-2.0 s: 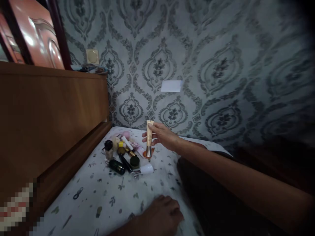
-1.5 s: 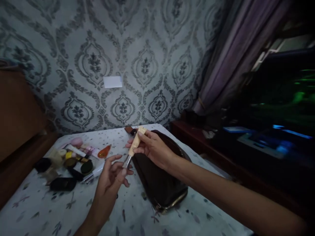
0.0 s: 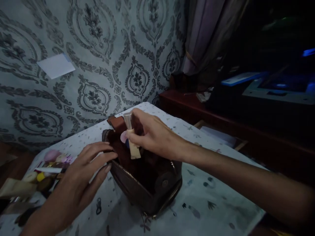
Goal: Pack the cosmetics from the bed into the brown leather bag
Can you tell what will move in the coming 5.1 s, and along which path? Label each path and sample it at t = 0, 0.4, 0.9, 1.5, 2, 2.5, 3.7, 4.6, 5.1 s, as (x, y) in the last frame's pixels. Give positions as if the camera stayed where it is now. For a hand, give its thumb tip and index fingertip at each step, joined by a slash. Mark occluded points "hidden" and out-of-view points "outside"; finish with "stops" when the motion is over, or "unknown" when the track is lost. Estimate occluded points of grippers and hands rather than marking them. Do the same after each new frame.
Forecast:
beige tube with silver cap: (132, 136) (106, 139) (109, 139) (104, 143) (101, 144) (101, 144) hidden hidden hidden
brown leather bag: (147, 170) (144, 172) (145, 170) (142, 171) (140, 174) (138, 176) (127, 180) (62, 178) (62, 178)
left hand: (108, 165)/(118, 152) (101, 175)/(108, 163) (99, 178)/(107, 164) (99, 180)/(105, 165) (100, 177)/(108, 160) (101, 176)/(109, 158) (111, 193)/(115, 168) unknown
right hand: (128, 134)/(126, 128) (103, 131)/(103, 123) (106, 138)/(105, 134) (108, 146)/(108, 143) (105, 147)/(104, 149) (102, 147)/(102, 150) (108, 148)/(107, 148) (46, 177)/(53, 171) (46, 175)/(52, 170)

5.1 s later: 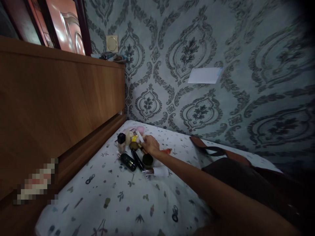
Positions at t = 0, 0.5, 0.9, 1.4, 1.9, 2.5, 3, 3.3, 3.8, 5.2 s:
slim white tube: (140, 137) (147, 138) (156, 146) (285, 197) outside (298, 204) (277, 194) hidden hidden hidden
brown leather bag: (249, 190) (249, 190) (249, 190) outside hidden outside hidden outside outside outside
right hand: (140, 141)/(143, 141) (145, 142)/(146, 143) (164, 160)/(168, 152) outside unknown

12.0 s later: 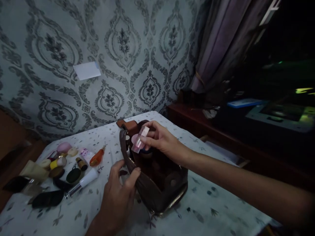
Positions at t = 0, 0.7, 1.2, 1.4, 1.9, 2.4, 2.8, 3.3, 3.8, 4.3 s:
pink lip gloss: (140, 139) (140, 146) (134, 159) (134, 158) (131, 154) (132, 154) (154, 132) (156, 134) (160, 137) hidden
right hand: (138, 137)/(143, 129) (138, 147)/(141, 140) (138, 162)/(137, 163) (138, 162)/(135, 160) (137, 161)/(134, 157) (134, 159)/(134, 157) (153, 136)/(153, 133) (158, 136)/(155, 133) (163, 140)/(159, 140) (163, 140)/(158, 138)

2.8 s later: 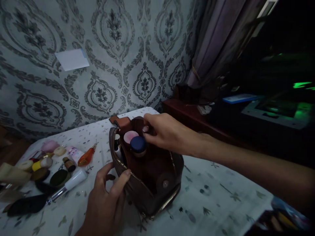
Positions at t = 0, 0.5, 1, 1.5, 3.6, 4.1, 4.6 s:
pink lip gloss: (146, 129) (148, 131) (153, 134) hidden hidden hidden hidden
brown leather bag: (148, 169) (147, 169) (148, 167) (143, 168) hidden hidden (117, 146)
right hand: (144, 133)/(144, 130) (150, 134)/(147, 130) (155, 138)/(152, 137) (155, 138)/(151, 135) (71, 134)/(82, 137) (42, 166)/(35, 164) (44, 167)/(45, 162)

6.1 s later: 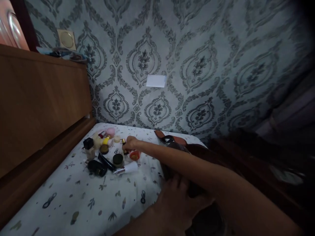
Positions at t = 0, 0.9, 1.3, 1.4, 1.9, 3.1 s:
small gold bottle: (125, 146) (220, 154) (232, 166) (233, 169) (229, 179) (227, 179)
brown leather bag: (199, 184) (217, 201) (223, 202) (224, 201) (225, 202) (220, 203)
left hand: (194, 203)/(215, 190) (181, 193)/(212, 191) (186, 193)/(212, 191) (187, 193)/(214, 191) (189, 193)/(213, 192) (185, 195)/(209, 191)
right hand: (120, 148)/(123, 149) (222, 152)/(214, 152) (230, 173)/(229, 169) (231, 175)/(229, 171) (234, 179)/(226, 177) (237, 203)/(233, 203)

